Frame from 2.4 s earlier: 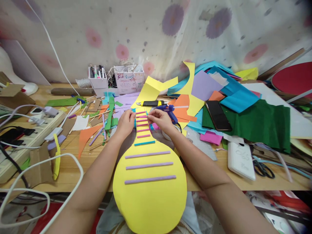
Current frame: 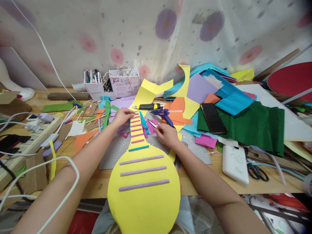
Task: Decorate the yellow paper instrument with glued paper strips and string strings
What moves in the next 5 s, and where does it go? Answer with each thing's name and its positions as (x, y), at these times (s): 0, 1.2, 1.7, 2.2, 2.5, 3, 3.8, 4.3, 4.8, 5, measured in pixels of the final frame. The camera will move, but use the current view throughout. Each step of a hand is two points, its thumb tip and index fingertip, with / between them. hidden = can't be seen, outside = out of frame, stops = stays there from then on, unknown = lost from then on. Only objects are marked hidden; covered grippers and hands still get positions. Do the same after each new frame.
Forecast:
yellow paper instrument: (143, 179) (143, 177) (143, 177) (154, 169) (158, 156) (163, 158) stops
white string: (125, 72) (125, 72) (125, 72) (125, 72) (125, 72) (125, 72) (125, 72) (125, 72) (125, 78) (123, 83)
left hand: (136, 115)/(135, 114) (123, 122)/(118, 120) (121, 120)/(114, 117) (113, 119)/(106, 119) (103, 115)/(98, 115) (127, 120)/(123, 117) (126, 101)/(121, 111) (130, 111)/(130, 109) (108, 106)/(109, 106) (109, 105)/(107, 107)
right hand: (155, 129)/(158, 133) (151, 124)/(152, 125) (131, 129)/(141, 114) (126, 131)/(129, 107) (123, 139)/(114, 116) (128, 119)/(131, 120) (141, 116)/(141, 116) (130, 105)/(132, 108) (123, 88)/(125, 88) (119, 90)/(119, 91)

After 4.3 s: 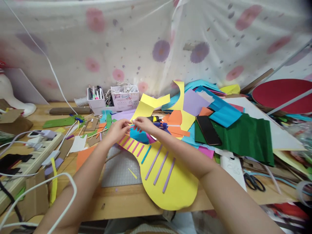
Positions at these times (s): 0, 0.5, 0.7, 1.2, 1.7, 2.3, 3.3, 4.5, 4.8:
white string: (125, 88) (126, 94) (125, 99) (129, 131) (137, 134) (138, 133) (125, 125) (137, 141) (136, 144)
left hand: (133, 127)/(132, 124) (112, 123)/(112, 122) (113, 122)/(111, 123) (122, 114)/(123, 119) (113, 118)/(110, 124) (153, 161)/(150, 164) unknown
right hand: (132, 120)/(134, 123) (124, 103)/(126, 103) (121, 105)/(121, 107) (139, 146)/(142, 147) (159, 148)/(158, 146) (138, 124)/(140, 127) (192, 166)/(192, 166) (142, 158)/(144, 154) (148, 164)/(149, 156)

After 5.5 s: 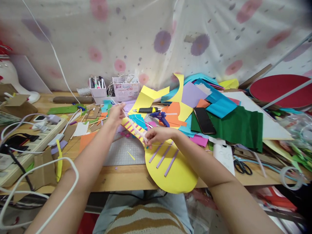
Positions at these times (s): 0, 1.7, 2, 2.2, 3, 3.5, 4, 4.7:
white string: (136, 129) (146, 133) (150, 132) (151, 133) (154, 134) (151, 133) (150, 132) (143, 130)
left hand: (128, 103)/(121, 107) (115, 102)/(115, 101) unknown
right hand: (146, 147)/(149, 146) (149, 132)/(156, 134) (151, 132)/(154, 129) (152, 132)/(154, 127) (154, 134)/(153, 130) (153, 123)/(153, 121) (148, 123)/(149, 121) (142, 125)/(146, 123)

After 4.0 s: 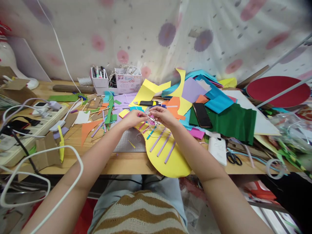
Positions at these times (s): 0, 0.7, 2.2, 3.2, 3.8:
white string: (151, 122) (145, 119) (144, 126) (146, 117) (149, 116)
left hand: (150, 120)/(148, 120) (141, 114)/(139, 116) (116, 121)/(115, 121) (140, 118)/(139, 113) (130, 117)/(127, 116)
right hand: (150, 112)/(150, 111) (144, 114)/(147, 113) (145, 119)/(147, 120) (150, 109)/(152, 111) (162, 97)/(164, 101)

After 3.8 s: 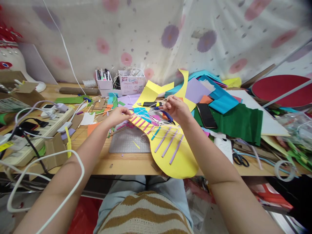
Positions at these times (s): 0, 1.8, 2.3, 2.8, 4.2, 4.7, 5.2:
white string: (154, 117) (132, 129) (161, 106) (153, 120) (145, 112) (160, 87) (185, 91)
left hand: (135, 117)/(131, 117) (154, 105)/(152, 105) unknown
right hand: (167, 98)/(169, 101) (149, 110)/(146, 101) (224, 93)/(231, 103) (190, 99)/(193, 91) (146, 101)/(143, 97) (204, 65)/(204, 70) (303, 89)/(296, 94)

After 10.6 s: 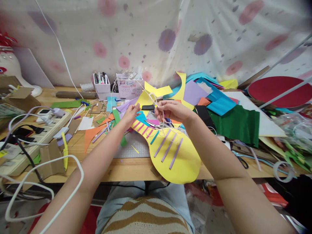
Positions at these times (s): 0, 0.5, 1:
white string: (157, 112) (149, 124) (141, 122)
left hand: (139, 103)/(139, 108) (144, 111)/(144, 116) (141, 114)/(142, 116)
right hand: (157, 111)/(159, 112) (157, 137)/(157, 135) (138, 118)/(143, 121)

